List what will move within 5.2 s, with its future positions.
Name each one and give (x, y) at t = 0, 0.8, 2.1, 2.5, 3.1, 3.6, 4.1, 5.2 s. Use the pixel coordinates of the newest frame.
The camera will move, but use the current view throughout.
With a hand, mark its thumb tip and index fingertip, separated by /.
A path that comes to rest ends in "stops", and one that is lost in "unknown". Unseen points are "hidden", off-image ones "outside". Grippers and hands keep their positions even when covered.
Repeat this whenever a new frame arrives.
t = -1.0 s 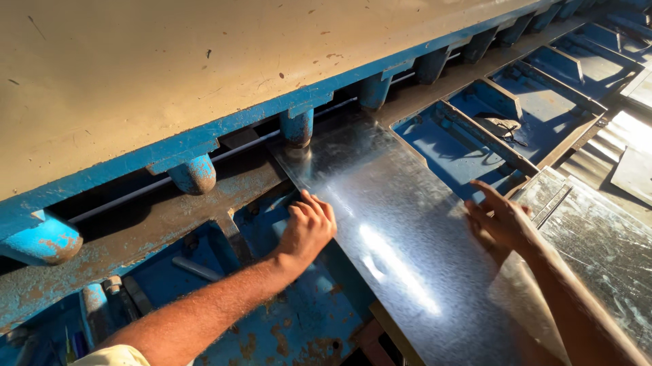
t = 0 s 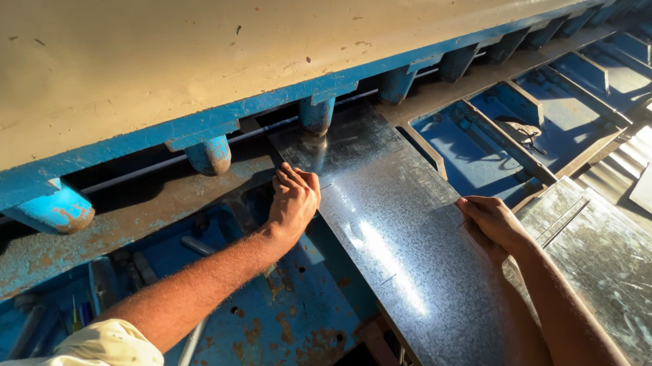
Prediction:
long galvanized steel sheet: (405, 232) (402, 231) (400, 228) (393, 223) (396, 228) (396, 227) (393, 225) (396, 229)

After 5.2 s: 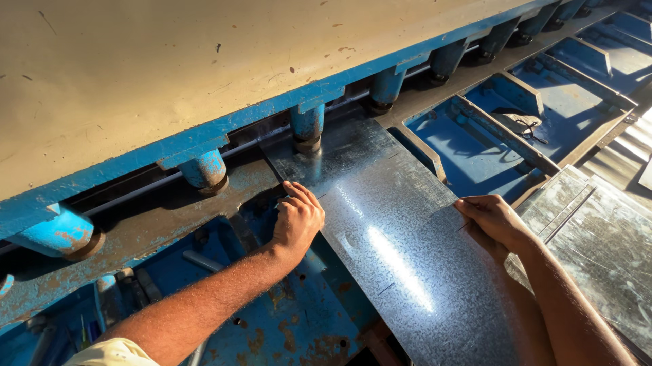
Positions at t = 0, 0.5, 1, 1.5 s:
long galvanized steel sheet: (399, 236) (403, 238) (431, 250) (430, 253)
left hand: (294, 197)/(296, 181) (300, 202)/(298, 183) (396, 307)/(400, 294) (391, 282)/(396, 288)
right hand: (458, 205)/(454, 208) (459, 203)/(461, 180) (541, 251)/(546, 222) (619, 360)/(634, 331)

